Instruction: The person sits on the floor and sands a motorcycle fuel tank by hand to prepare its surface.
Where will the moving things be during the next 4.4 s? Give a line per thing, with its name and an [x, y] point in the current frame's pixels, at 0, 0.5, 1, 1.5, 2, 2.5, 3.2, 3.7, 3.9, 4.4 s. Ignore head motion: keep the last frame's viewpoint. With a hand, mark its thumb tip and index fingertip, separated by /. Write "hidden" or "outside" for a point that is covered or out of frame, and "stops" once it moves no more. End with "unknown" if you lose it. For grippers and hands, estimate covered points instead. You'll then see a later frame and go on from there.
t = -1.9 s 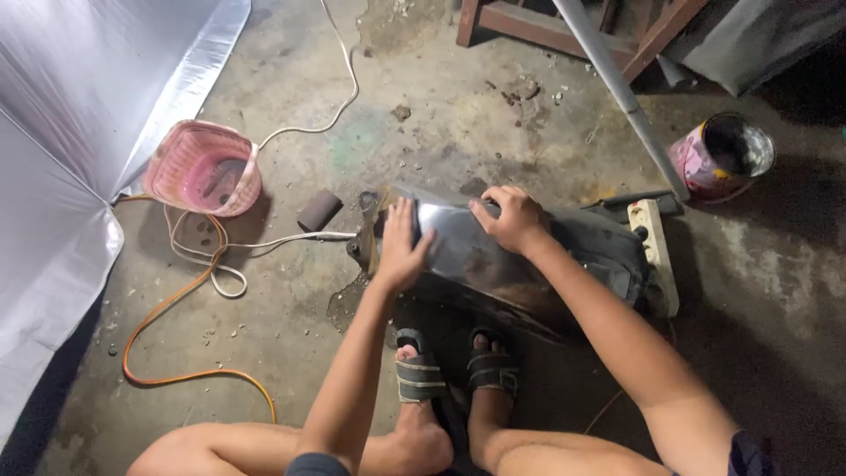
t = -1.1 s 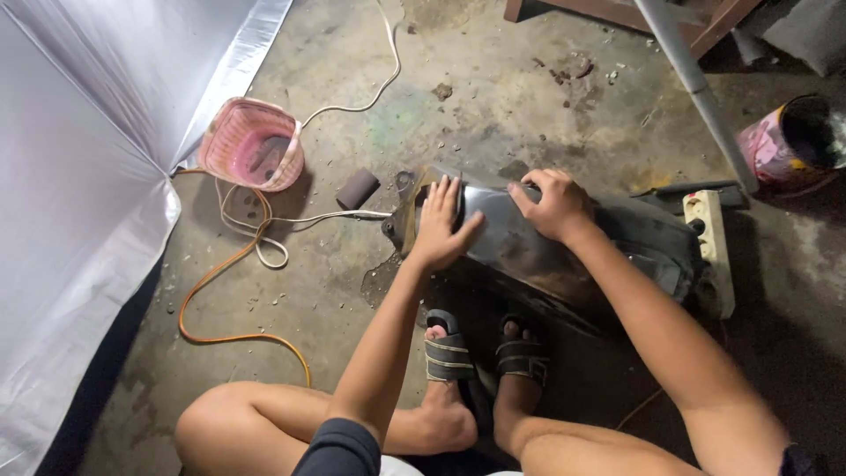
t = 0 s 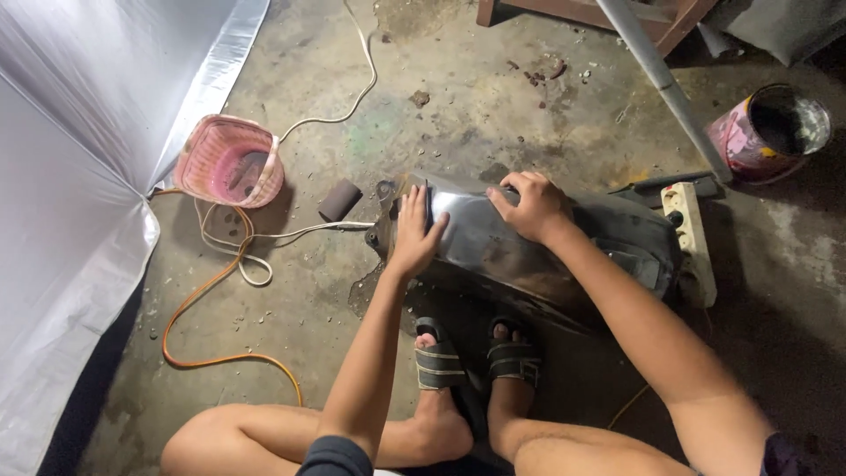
dark piece of sandpaper: [422, 210] [416, 221] [426, 220] [413, 229] [421, 233] [416, 232] [418, 234] stops
left hand: [448, 217]/[424, 186] [443, 227]/[416, 193] [458, 230]/[426, 194] [444, 241]/[411, 203] [455, 242]/[413, 210] [448, 229]/[408, 208] [451, 226]/[409, 212] [448, 227]/[408, 211] [456, 230]/[412, 210] [455, 233]/[412, 216]

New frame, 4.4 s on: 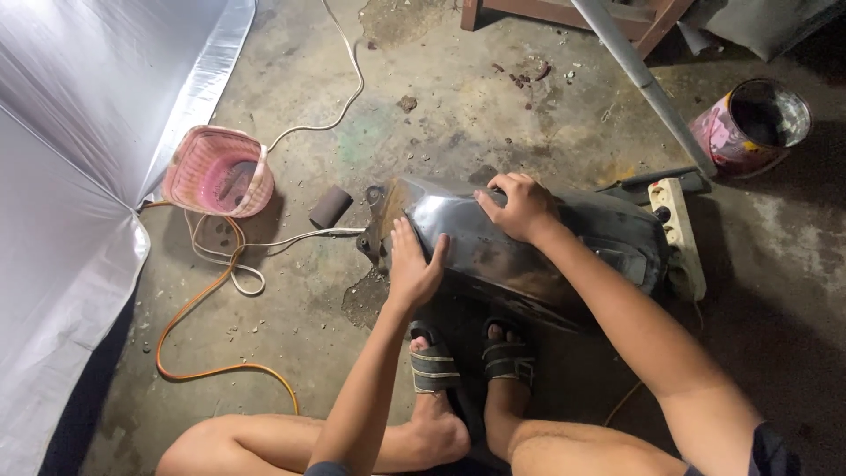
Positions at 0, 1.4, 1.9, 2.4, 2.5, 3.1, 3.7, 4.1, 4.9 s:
dark piece of sandpaper: [412, 239] [408, 204] [405, 236] [403, 247] [410, 252] [411, 250] [459, 225] [445, 221] [443, 228]
left hand: [446, 235]/[403, 219] [429, 205]/[411, 183] [435, 238]/[398, 214] [435, 234]/[395, 226] [450, 248]/[402, 233] [440, 235]/[401, 229] [525, 266]/[495, 207] [513, 273]/[490, 207] [512, 263]/[485, 200]
right hand: [478, 196]/[491, 191] [478, 199]/[492, 195] [478, 197]/[490, 192] [477, 195]/[490, 192] [477, 196]/[490, 193] [478, 195]/[489, 193] [497, 172]/[495, 186] [512, 161]/[495, 181] [514, 165]/[495, 185]

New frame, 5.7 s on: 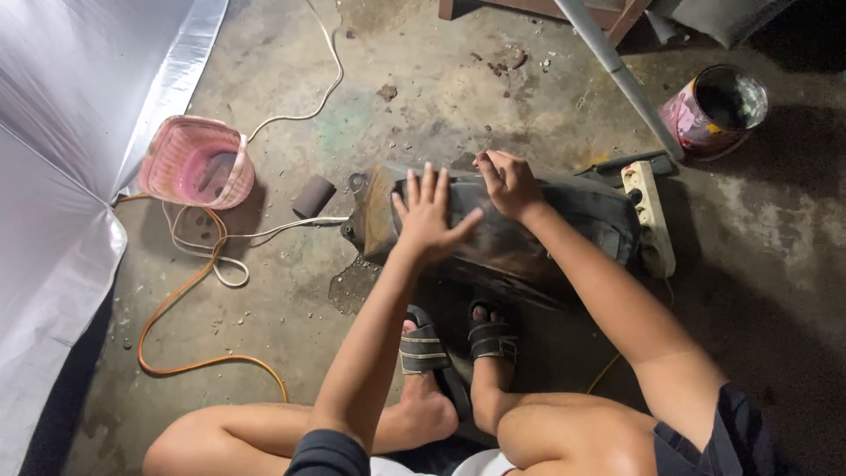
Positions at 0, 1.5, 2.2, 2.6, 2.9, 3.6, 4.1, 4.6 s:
left hand: [482, 218]/[446, 171] [479, 242]/[444, 178] [484, 253]/[459, 188] [468, 232]/[444, 174] [469, 240]/[443, 180] [464, 237]/[441, 177] [468, 233]/[442, 175] [457, 215]/[433, 166]

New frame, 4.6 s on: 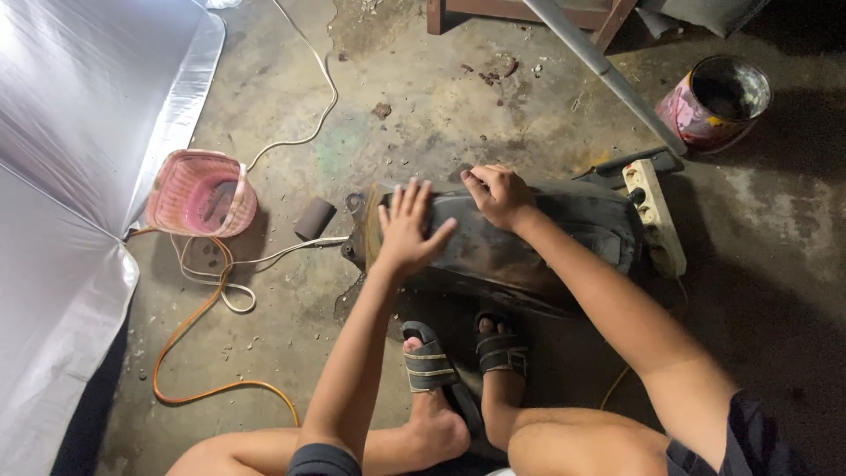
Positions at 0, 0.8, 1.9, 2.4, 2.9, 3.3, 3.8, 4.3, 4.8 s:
dark piece of sandpaper: [404, 214] [414, 222] [413, 217] [400, 211] [407, 221] [400, 217] [414, 232] [399, 222] [411, 235]
left hand: [457, 227]/[429, 181] [476, 251]/[446, 193] [470, 241]/[444, 185] [442, 217]/[416, 175] [458, 237]/[436, 187] [442, 223]/[412, 184] [481, 271]/[442, 203] [450, 233]/[408, 188] [472, 264]/[437, 203]

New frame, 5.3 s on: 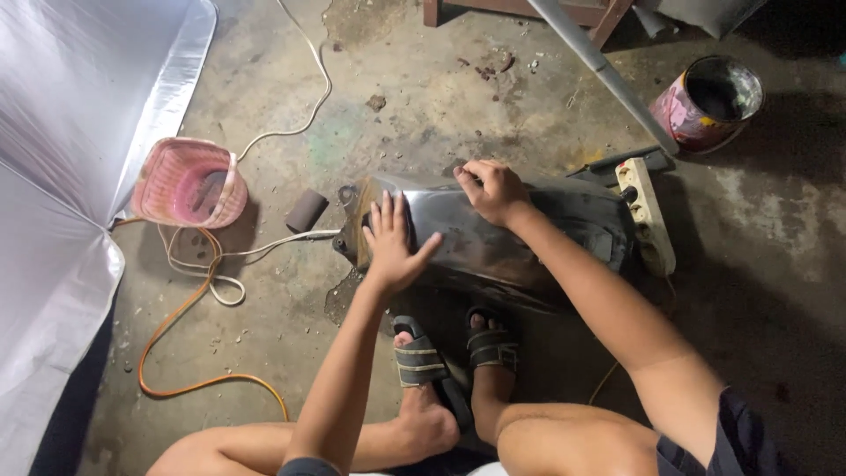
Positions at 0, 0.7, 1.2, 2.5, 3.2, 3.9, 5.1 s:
dark piece of sandpaper: [391, 223] [400, 231] [389, 224] [408, 213] [422, 217] [420, 220] [406, 214]
left hand: [442, 241]/[400, 193] [462, 253]/[414, 199] [439, 234]/[392, 192] [474, 238]/[436, 181] [488, 256]/[454, 193] [486, 252]/[457, 194] [469, 222]/[435, 175]

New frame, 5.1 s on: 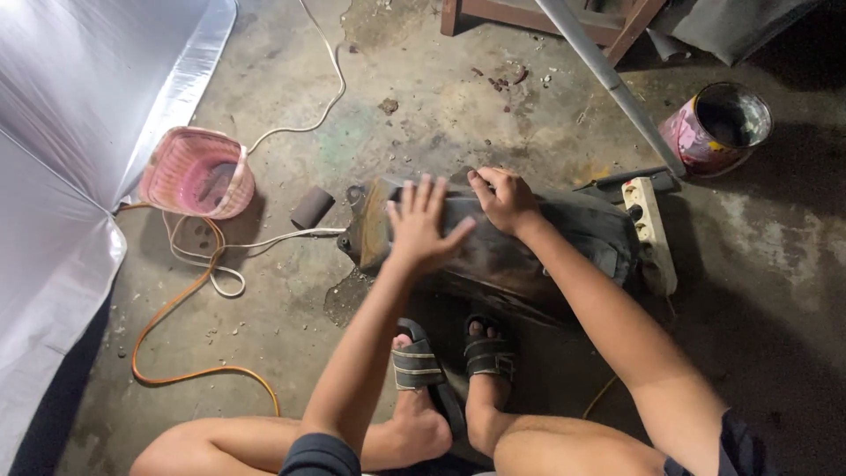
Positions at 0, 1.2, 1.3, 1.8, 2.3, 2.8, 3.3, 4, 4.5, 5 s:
dark piece of sandpaper: [412, 214] [404, 214] [415, 214] [396, 210] [399, 214] [401, 215] [404, 217] [395, 218] [400, 214] [403, 220]
left hand: [474, 227]/[443, 178] [464, 235]/[429, 185] [484, 243]/[450, 187] [448, 218]/[420, 176] [446, 223]/[423, 181] [459, 231]/[431, 184] [455, 230]/[434, 186] [440, 225]/[416, 185] [449, 218]/[415, 178] [460, 235]/[428, 187]

